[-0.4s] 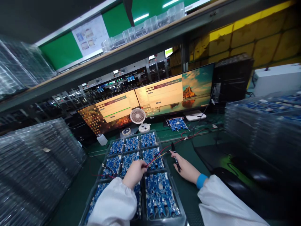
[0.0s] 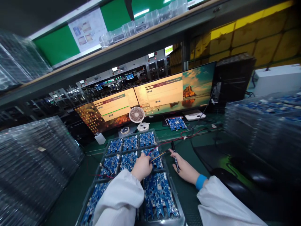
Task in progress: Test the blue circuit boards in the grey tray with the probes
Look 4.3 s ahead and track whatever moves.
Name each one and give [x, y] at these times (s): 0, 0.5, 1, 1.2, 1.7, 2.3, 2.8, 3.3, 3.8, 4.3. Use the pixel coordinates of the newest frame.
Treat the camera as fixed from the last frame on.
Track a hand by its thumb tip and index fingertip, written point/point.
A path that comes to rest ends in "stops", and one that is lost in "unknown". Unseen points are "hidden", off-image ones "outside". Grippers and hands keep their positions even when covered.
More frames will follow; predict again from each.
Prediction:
black marker pen: [175, 159] [180, 154] [184, 153] [183, 153] [183, 153] [180, 155] [180, 154] [180, 155] [167, 171] [167, 171]
yellow and black probe cable: [160, 155] [164, 157] [164, 151] [164, 152] [165, 153] [163, 153] [163, 150] stops
red and black probe cable: [161, 148] [164, 144] [165, 143] [165, 143] [165, 144] [160, 143] [153, 146] [156, 132] [157, 142] [157, 142]
left hand: [149, 164]/[152, 161] [151, 160]/[155, 162] [152, 157]/[154, 156] [152, 158]/[154, 156] [152, 159]/[154, 157] [142, 154]/[145, 149] [131, 154]/[135, 154] [139, 140]/[140, 139] [139, 151]/[141, 148] [140, 151]/[142, 147]
right hand: [175, 165]/[170, 158] [178, 159]/[175, 151] [180, 157]/[178, 150] [178, 157]/[177, 150] [178, 158]/[177, 151] [178, 161]/[176, 152] [179, 161]/[176, 152] [178, 160]/[175, 153] [169, 176]/[163, 172] [166, 177]/[162, 173]

